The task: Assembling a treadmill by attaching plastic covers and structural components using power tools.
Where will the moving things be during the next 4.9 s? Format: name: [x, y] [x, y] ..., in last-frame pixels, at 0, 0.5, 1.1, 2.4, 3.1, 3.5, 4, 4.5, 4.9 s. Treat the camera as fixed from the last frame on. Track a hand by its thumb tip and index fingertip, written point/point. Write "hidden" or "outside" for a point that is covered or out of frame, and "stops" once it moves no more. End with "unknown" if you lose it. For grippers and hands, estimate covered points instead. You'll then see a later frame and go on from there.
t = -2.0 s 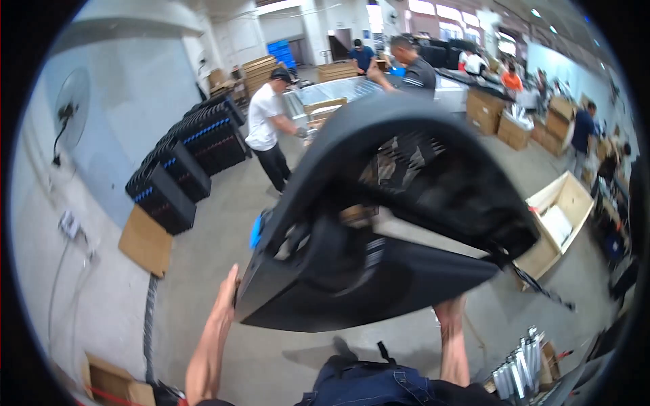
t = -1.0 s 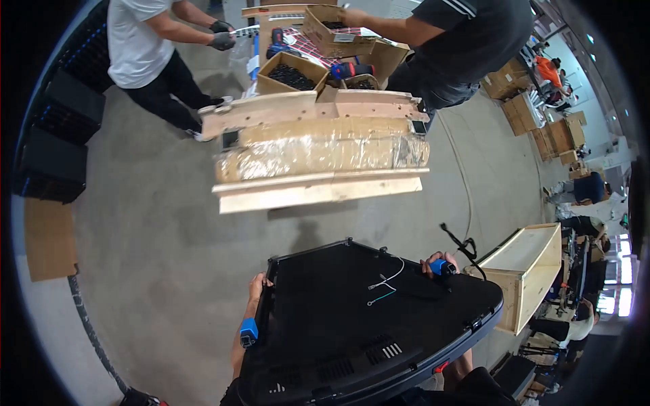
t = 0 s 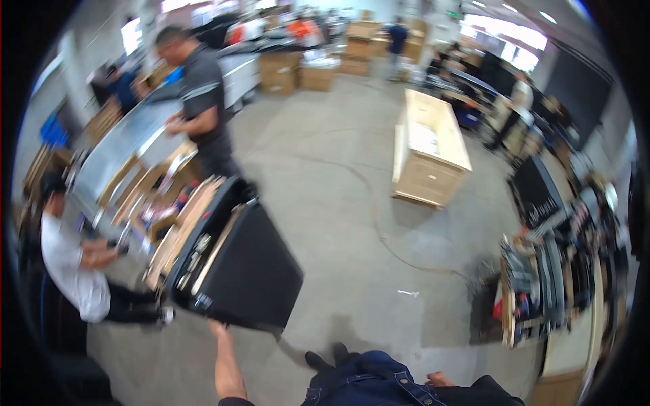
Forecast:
assembled black treadmill base: [244, 264] [267, 282] stops
dark grey metal crossbar: hidden hidden hidden [559, 298] [573, 315] [576, 330] [593, 328] [596, 301] [587, 282]
running deck board with belt: hidden hidden hidden hidden [603, 245] [603, 245] [603, 245] [603, 245] [596, 269]
left hand: [210, 313]/[214, 309] [400, 376]/[396, 380] [519, 319]/[515, 325] [543, 352]/[538, 357] [562, 323]/[558, 326] [565, 312]/[563, 315] [586, 310]/[586, 309] [587, 277]/[580, 277] [596, 265]/[589, 264]
right hand: [426, 375]/[427, 377] [433, 405]/outside outside [552, 310]/[551, 311] [570, 326]/[568, 329] [576, 349]/[573, 351] [588, 346]/[584, 352] [592, 314]/[589, 318] [581, 288]/[579, 286]

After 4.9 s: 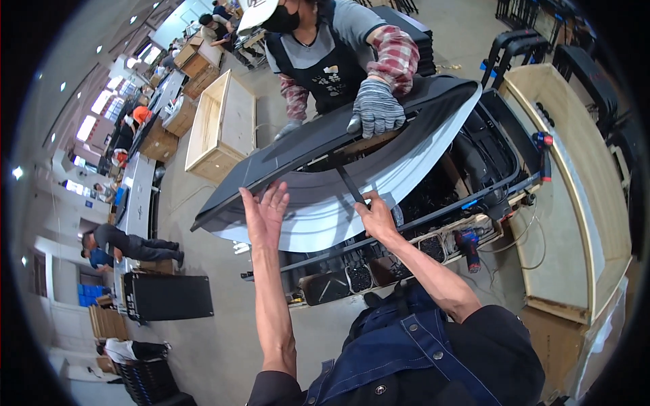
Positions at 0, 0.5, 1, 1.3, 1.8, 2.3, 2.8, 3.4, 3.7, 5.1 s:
dark grey metal crossbar: [352, 190] [344, 192] [349, 229] [349, 234] [350, 236] hidden hidden hidden hidden hidden
running deck board with belt: [330, 157] [326, 159] [324, 178] [327, 176] [332, 172] [342, 189] [339, 192] [335, 194] [342, 186] [355, 187]
left hand: [244, 189]/[267, 181] [260, 178]/[269, 178] [307, 221]/[314, 220] [312, 226]/[319, 227] [315, 230]/[322, 229] [287, 253]/[294, 256] [290, 260]/[294, 264] [289, 257]/[295, 254] [293, 254]/[295, 250] [271, 271]/[281, 265]
right hand: [357, 205]/[364, 198] [350, 213]/[352, 196] [352, 215]/[351, 209] [351, 217]/[350, 214] [374, 218]/[375, 207] [482, 163]/[483, 168] [484, 179]/[491, 191] [487, 182]/[491, 189] [489, 181]/[492, 185] [522, 215]/[531, 211]

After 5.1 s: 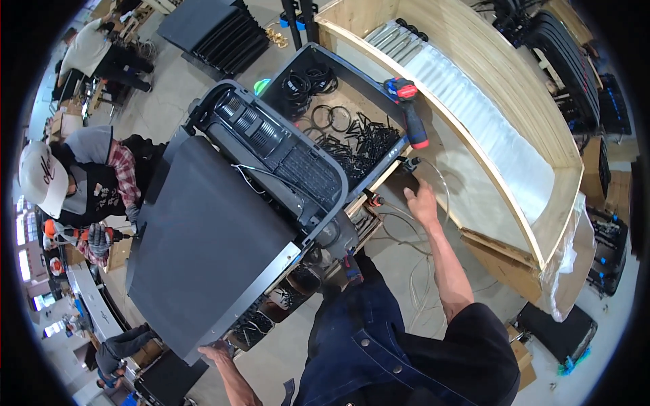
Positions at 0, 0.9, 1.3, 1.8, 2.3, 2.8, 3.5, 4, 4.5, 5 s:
black pneumatic screwdriver: [409, 164] [491, 184] [457, 322] [235, 346] [235, 333] [237, 320] [195, 344] [189, 338] [198, 344] [198, 344]
left hand: [196, 345]/[201, 335] [258, 328]/[255, 328] [252, 320]/[251, 320] [244, 346]/[246, 335] [245, 354]/[243, 346] [236, 339]/[236, 333] [237, 313]/[251, 301] [242, 304]/[248, 300] [252, 325]/[250, 323] [252, 334]/[243, 327]
right hand: [406, 189]/[419, 175] [489, 166]/[496, 159] [460, 342]/[443, 300] [211, 354]/[202, 326] [214, 331]/[208, 315] [216, 319]/[215, 299] [201, 346]/[187, 347] [198, 343]/[182, 336] [237, 327]/[231, 312] [277, 310]/[276, 305]

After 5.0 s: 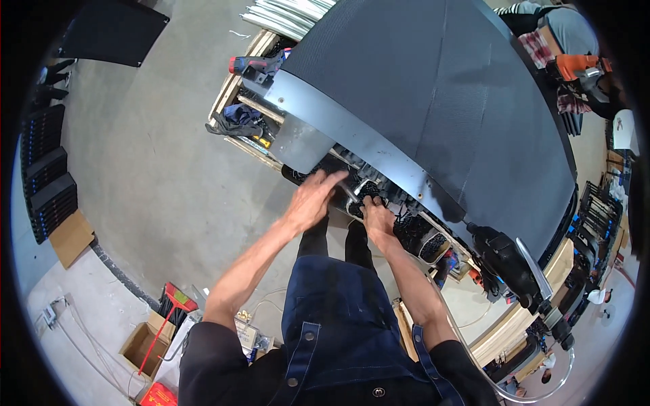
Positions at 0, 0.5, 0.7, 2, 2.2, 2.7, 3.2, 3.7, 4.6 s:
black pneumatic screwdriver: [508, 264] [508, 264] [508, 264] [508, 259] [526, 270] [525, 258] [514, 258] [516, 258] [526, 249]
small metal wrench: [345, 190] [333, 285] [355, 300] [393, 254] [404, 239] [409, 238] [418, 239] [394, 218] [353, 187]
left hand: [331, 194]/[341, 176] [363, 242]/[365, 240] [389, 265]/[387, 258] [425, 215]/[421, 218] [438, 199]/[435, 205] [445, 206]/[443, 205] [447, 205]/[444, 202] [448, 199]/[448, 192] [341, 173]/[339, 181]
right hand: [364, 209]/[367, 204] [377, 217]/[376, 210] [407, 256]/[405, 244] [478, 259]/[497, 232] [481, 265]/[521, 210] [493, 263]/[524, 225] [492, 269]/[520, 242] [494, 274]/[523, 245] [507, 231]/[529, 213]

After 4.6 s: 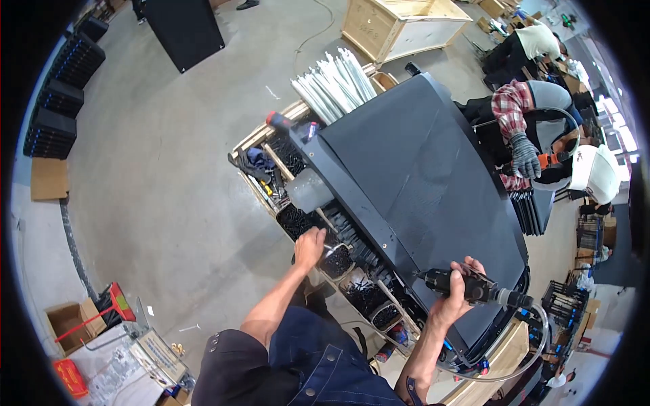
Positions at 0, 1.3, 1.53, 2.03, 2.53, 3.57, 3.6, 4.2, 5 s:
running deck board with belt: [421, 193] [421, 193] [409, 199] [408, 192] [421, 204] stops
black pneumatic screwdriver: [467, 286] [439, 400] [433, 368] [438, 365] [438, 365] [438, 365] [438, 365] [438, 365] hidden
orange pneumatic screwdriver: hidden [429, 353] [429, 353] [429, 353] [420, 354] [415, 403] [416, 404] outside outside
small metal wrench: [330, 247] hidden hidden hidden hidden [310, 241] stops
left hand: [324, 231]/[320, 239] [370, 249]/[379, 255] [365, 236]/[370, 246] [359, 229]/[362, 237] [363, 278]/[360, 281] [350, 288]/[352, 282] [351, 288]/[352, 283] [368, 290]/[369, 292] [417, 367]/[418, 365]
right hand: [451, 274]/[470, 263] [436, 393]/[438, 396] [428, 366]/[434, 367] [426, 378]/[423, 376] [417, 349]/[418, 346] [430, 404]/[424, 394] [430, 404]/[425, 394] outside [462, 405]/[471, 393]

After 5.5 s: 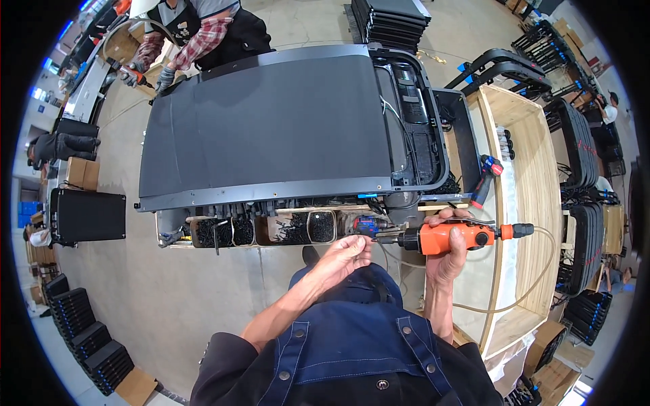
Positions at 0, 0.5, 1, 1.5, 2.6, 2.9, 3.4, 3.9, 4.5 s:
orange pneumatic screwdriver: [454, 238] [465, 220] [428, 185] [397, 168] [421, 202] [392, 207] [282, 192] [254, 188] [261, 181]
left hand: [361, 240]/[371, 242] [375, 218]/[387, 219] [379, 185]/[392, 188] [369, 222]/[381, 218] [326, 216]/[339, 220] [308, 214]/[320, 216] [282, 191]/[295, 199] [292, 213]/[299, 214] [264, 234]/[275, 236]
right hand: [455, 231]/[458, 210] [463, 214]/[468, 197] [399, 186]/[417, 164] [371, 179]/[373, 155] [408, 207]/[416, 175] [379, 211]/[393, 178] [264, 196]/[277, 168] [248, 193]/[239, 173] [252, 193]/[247, 177]

